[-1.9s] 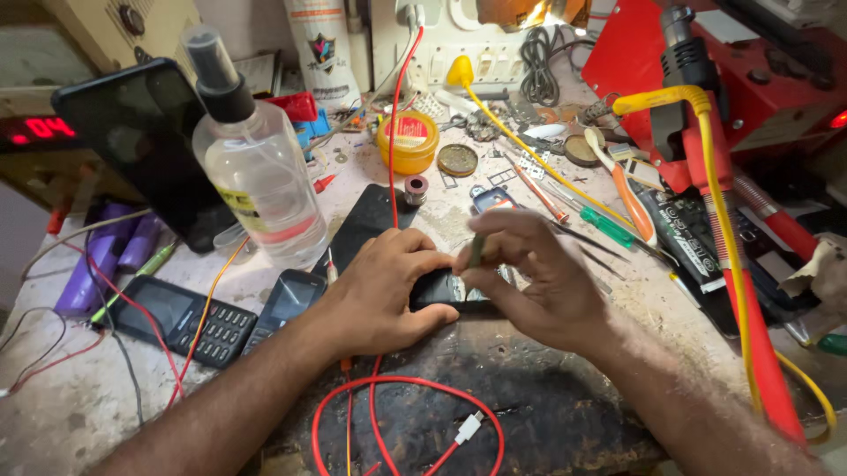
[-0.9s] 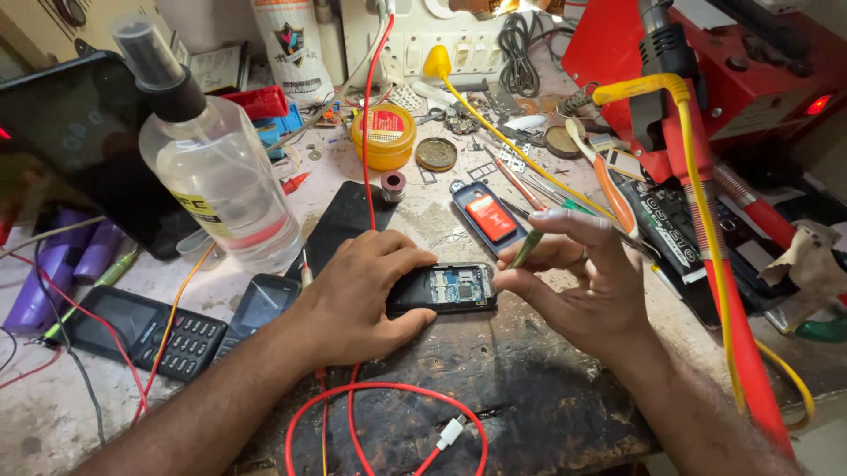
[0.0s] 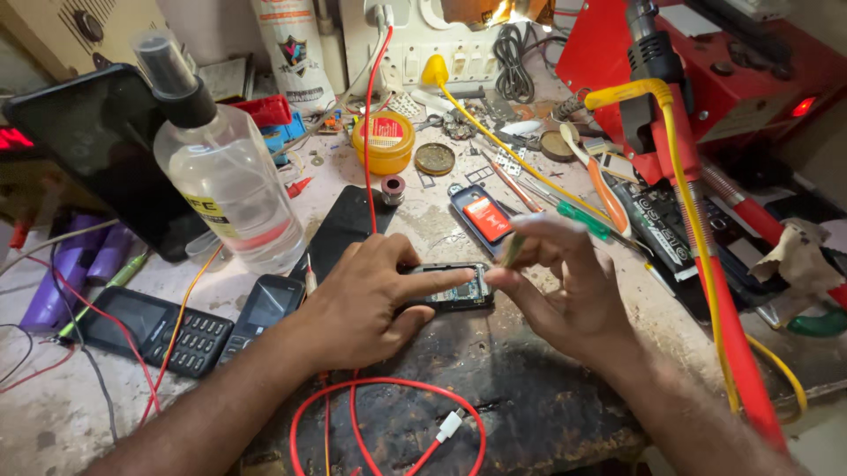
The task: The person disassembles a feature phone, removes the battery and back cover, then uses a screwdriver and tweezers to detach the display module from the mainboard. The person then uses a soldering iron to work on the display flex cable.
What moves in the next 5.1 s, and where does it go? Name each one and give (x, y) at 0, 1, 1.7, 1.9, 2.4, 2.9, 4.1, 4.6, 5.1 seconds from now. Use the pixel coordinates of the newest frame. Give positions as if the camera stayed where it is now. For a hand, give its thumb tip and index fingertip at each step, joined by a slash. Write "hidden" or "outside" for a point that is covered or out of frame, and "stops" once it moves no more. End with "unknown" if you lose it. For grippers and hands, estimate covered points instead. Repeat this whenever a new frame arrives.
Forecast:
green precision screwdriver: (511, 251) (503, 252) (512, 256) (519, 253) (517, 254) (528, 241) (539, 224) (535, 233) (520, 247)
black feature phone body with mainboard and display: (443, 287) (447, 285) (461, 294) stops
left hand: (429, 319)/(469, 277) (430, 322)/(484, 288) (482, 317)/(484, 292) (484, 320)/(481, 292) (488, 309)/(481, 293) (486, 303)/(478, 290) (482, 335)/(463, 265) (482, 336)/(465, 263) (481, 335)/(472, 262)
right hand: (494, 281)/(518, 221) (500, 275)/(516, 216) (507, 275)/(529, 220) (505, 283)/(534, 225) (500, 284)/(536, 218) (512, 267)/(554, 195) (521, 246)/(577, 182) (519, 255)/(574, 200) (493, 266)/(554, 224)

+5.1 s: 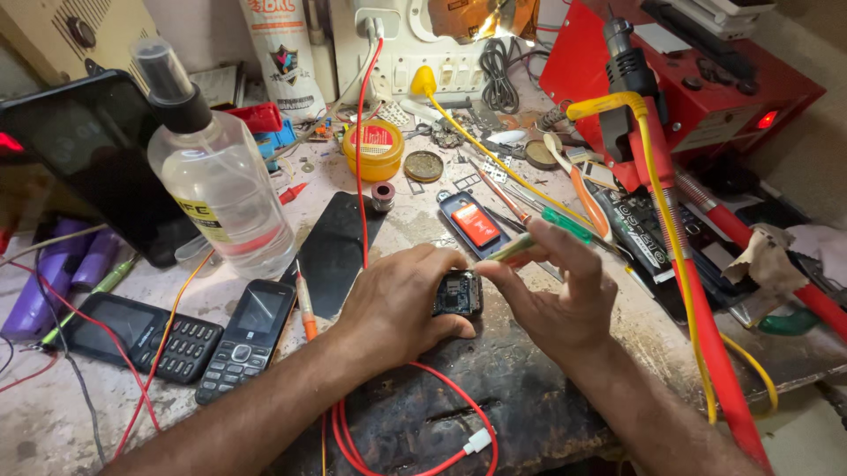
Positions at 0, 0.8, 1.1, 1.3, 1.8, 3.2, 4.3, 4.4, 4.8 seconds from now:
green precision screwdriver: (510, 250) (490, 239) (485, 234) (486, 242) (492, 239) (496, 236) (571, 193) (570, 189) (577, 185)
black feature phone body with mainboard and display: (449, 294) (448, 294) (449, 296) (449, 297) (450, 296) (448, 288) (461, 302) (461, 303) (468, 306)
left hand: (472, 338)/(463, 266) (473, 331)/(466, 264) (469, 332)/(457, 268) (472, 333)/(461, 269) (475, 333)/(464, 269) (472, 287)/(469, 267) (469, 278)/(461, 276) (467, 276)/(459, 274) (486, 253)/(472, 257)
right hand: (484, 269)/(542, 227) (482, 269)/(520, 212) (476, 261)/(503, 205) (479, 267)/(501, 218) (478, 258)/(506, 207) (473, 269)/(519, 205) (534, 212)/(619, 149) (533, 213)/(612, 149) (542, 206)/(618, 147)

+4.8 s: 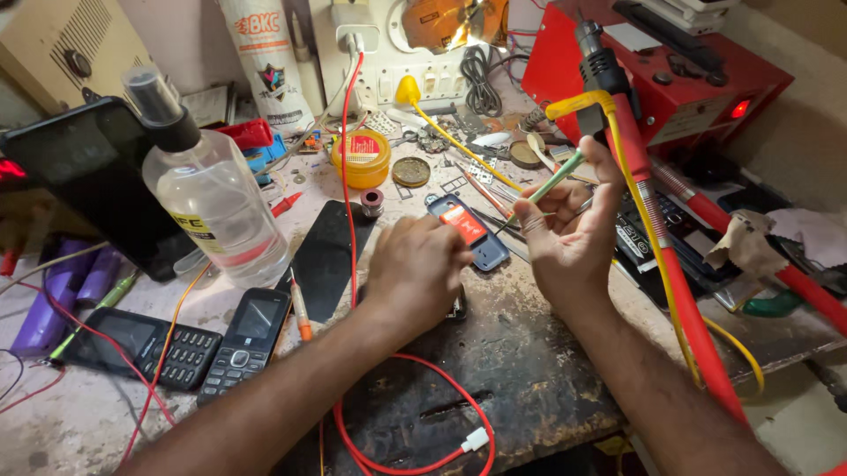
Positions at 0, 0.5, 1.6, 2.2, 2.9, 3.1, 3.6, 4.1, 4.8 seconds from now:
green precision screwdriver: (549, 184) (538, 191) hidden hidden (500, 212) stops
black feature phone body with mainboard and display: (455, 305) (443, 292) (409, 234) (413, 233) (392, 229) (396, 227) (395, 239) (389, 242) (385, 247)
left hand: (469, 253)/(456, 258) (456, 306)/(455, 266) (395, 232)/(382, 230) (421, 254)/(415, 252) (397, 238)/(361, 192) (410, 261)/(363, 191) (409, 275)/(365, 186) (385, 255)/(360, 186) (354, 215)/(358, 196)
right hand: (519, 206)/(586, 146) (531, 206)/(548, 155) (444, 252)/(435, 223) (438, 217)/(435, 181) (432, 276)/(428, 245) (432, 276)/(436, 227) (422, 284)/(428, 245) (421, 288)/(419, 251) (427, 291)/(404, 271)

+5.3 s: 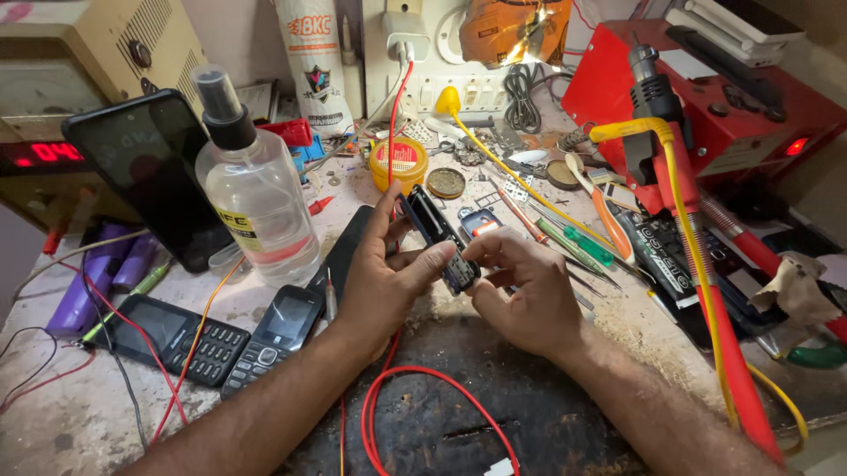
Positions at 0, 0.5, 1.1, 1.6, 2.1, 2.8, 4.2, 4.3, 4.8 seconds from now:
black feature phone body with mainboard and display: (442, 238) (500, 192) (551, 160) (550, 158) (461, 213) (469, 263) (452, 246) (446, 246) (441, 248)
phone front cover with white keypad: (425, 230) (418, 251) (503, 242) (517, 214) stops
left hand: (446, 248)/(397, 180) (411, 236)/(379, 196) (458, 212)/(464, 180) (493, 207)/(468, 177) (458, 230)/(444, 187) (472, 269)/(475, 235) (449, 256)/(451, 230) (447, 257)/(444, 230) (438, 251)/(435, 227)
right hand: (479, 282)/(469, 253) (546, 224)/(537, 192) (594, 192)/(595, 164) (591, 196)/(589, 165) (504, 250)/(499, 221) (521, 204)/(525, 191) (479, 255)/(464, 245) (492, 241)/(480, 237) (563, 260)/(573, 253)

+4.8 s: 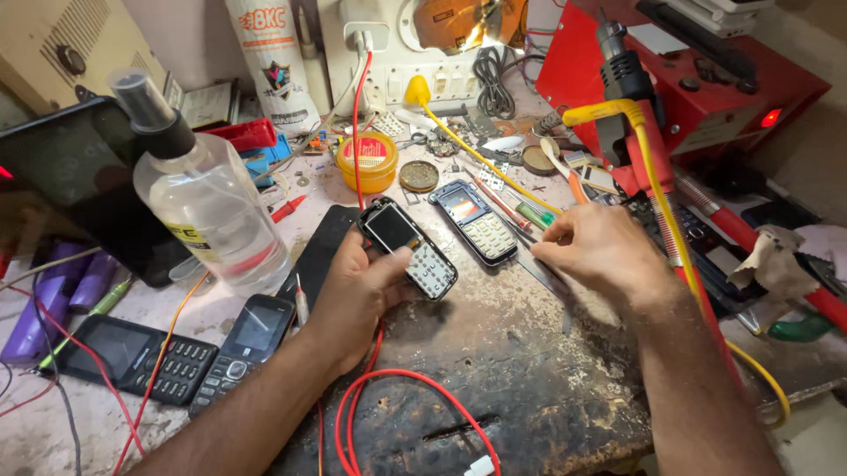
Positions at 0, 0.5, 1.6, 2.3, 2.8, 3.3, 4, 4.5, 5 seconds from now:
black feature phone body with mainboard and display: (409, 249) (408, 249) (418, 263) (426, 256) (426, 256) (439, 269) (422, 249) (410, 238) (408, 238)
silver metal tweezers: (540, 276) (527, 267) (511, 220) (535, 196) (538, 198) (524, 192) (540, 238) (530, 253) (520, 267)
left hand: (406, 253)/(403, 228) (408, 257)/(384, 203) (430, 294)/(408, 240) (433, 290)/(410, 230) (430, 289)/(414, 216) (438, 302)/(431, 238) (431, 283)/(404, 218) (422, 270)/(389, 215) (421, 268)/(385, 218)
right hand: (538, 251)/(549, 243) (540, 278)/(547, 276) (495, 228)/(493, 225) (492, 221)/(483, 219) (483, 231)/(492, 217) (487, 229)/(491, 216) (473, 266)/(481, 260) (465, 261)/(471, 256) (458, 264)/(465, 259)

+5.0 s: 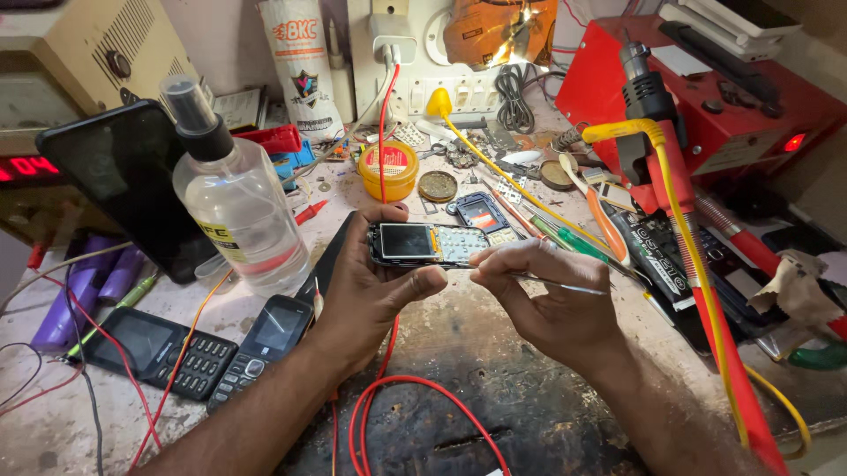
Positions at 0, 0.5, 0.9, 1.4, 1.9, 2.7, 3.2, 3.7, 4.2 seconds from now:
black feature phone body with mainboard and display: (430, 245) (428, 241) (449, 267) (457, 273) (458, 270) (453, 272) (445, 268) (452, 276) (456, 279)
silver metal tweezers: (540, 279) (522, 303) (528, 298) (523, 305) (530, 296) (533, 289) (536, 288) (576, 261) (561, 235)
left hand: (442, 276)/(407, 224) (441, 270)/(408, 218) (463, 303)/(441, 233) (467, 313)/(435, 227) (468, 307)/(452, 231) (438, 264)/(453, 250) (433, 258)/(449, 244) (432, 262)/(453, 251) (437, 265)/(460, 251)
right hand: (480, 273)/(487, 268) (473, 282)/(480, 274) (464, 296)/(474, 286) (461, 290)/(468, 259) (469, 295)/(498, 269) (470, 280)/(509, 267) (479, 275)/(498, 274) (526, 218)/(501, 205) (515, 228)/(511, 227)

